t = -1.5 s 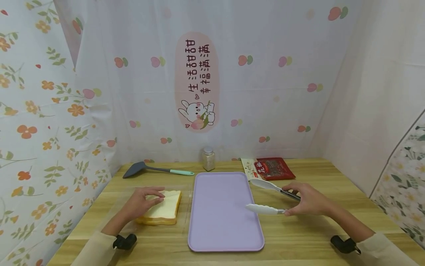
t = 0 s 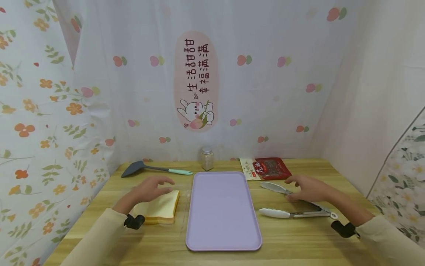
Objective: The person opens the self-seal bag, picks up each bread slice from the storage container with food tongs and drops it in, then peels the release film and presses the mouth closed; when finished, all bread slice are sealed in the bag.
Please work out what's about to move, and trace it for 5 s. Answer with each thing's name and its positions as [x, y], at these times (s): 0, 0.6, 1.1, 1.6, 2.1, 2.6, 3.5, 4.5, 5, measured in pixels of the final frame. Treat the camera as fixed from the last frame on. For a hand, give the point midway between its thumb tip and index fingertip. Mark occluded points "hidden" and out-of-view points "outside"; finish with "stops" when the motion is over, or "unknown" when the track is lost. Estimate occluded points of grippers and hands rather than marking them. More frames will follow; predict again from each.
left hand: [175, 188] [183, 180] [189, 184] [188, 186] [188, 188] [186, 187] [188, 188] stops
right hand: [288, 192] [231, 189] [214, 190] [208, 190] [199, 191] [192, 194] [189, 191] stops

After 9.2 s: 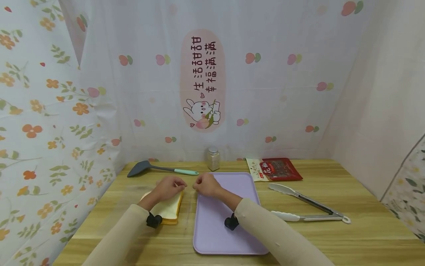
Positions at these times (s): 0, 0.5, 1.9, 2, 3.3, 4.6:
thin translucent release film strip: [191, 194] [191, 199] [193, 214] [193, 215] [196, 234] [253, 251]
right hand: [197, 190] [196, 195] [201, 214] [202, 214] [212, 238] [266, 241]

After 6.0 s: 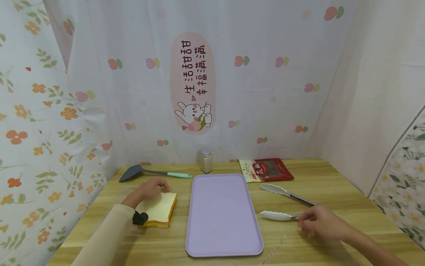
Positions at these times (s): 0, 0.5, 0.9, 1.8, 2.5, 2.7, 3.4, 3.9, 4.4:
left hand: [164, 190] [167, 191] [168, 190] [171, 190] [170, 190] [170, 190] [168, 189] [164, 188] [163, 182]
right hand: [302, 224] [270, 225] [238, 225] [177, 231] [166, 238] [165, 240] [162, 238] [171, 232] [186, 216]

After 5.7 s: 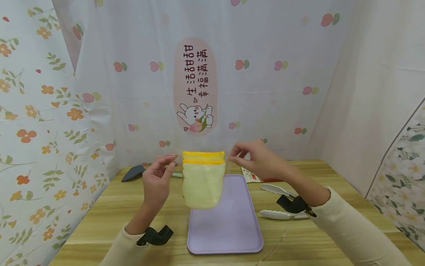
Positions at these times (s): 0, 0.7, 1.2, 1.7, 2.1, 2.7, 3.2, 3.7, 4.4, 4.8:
clear self-seal bag with bread slices: [203, 178] [219, 192] [221, 193] [224, 192] [225, 193] [228, 194] [230, 195] [233, 199] [231, 202] [232, 205]
left hand: [177, 161] [185, 160] [185, 161] [185, 159] [187, 166] [190, 170] [191, 169] [193, 171] [190, 175] [189, 174]
right hand: [234, 163] [257, 163] [259, 162] [265, 160] [272, 157] [262, 150] [266, 157] [273, 160] [275, 164] [278, 167]

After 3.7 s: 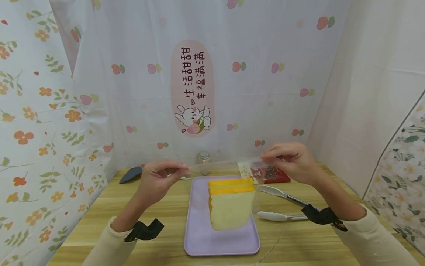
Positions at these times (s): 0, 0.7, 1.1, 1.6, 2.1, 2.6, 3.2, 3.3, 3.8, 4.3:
clear self-seal bag with bread slices: [228, 199] [226, 203] [227, 206] [227, 208] [226, 208] [223, 208] [228, 207] [228, 206] [226, 205] [218, 205]
left hand: [189, 172] [185, 176] [185, 174] [185, 174] [186, 175] [186, 178] [191, 181] [192, 182] [195, 174] [204, 164]
right hand: [268, 161] [270, 164] [273, 168] [272, 170] [275, 174] [262, 184] [265, 182] [265, 181] [268, 179] [261, 188]

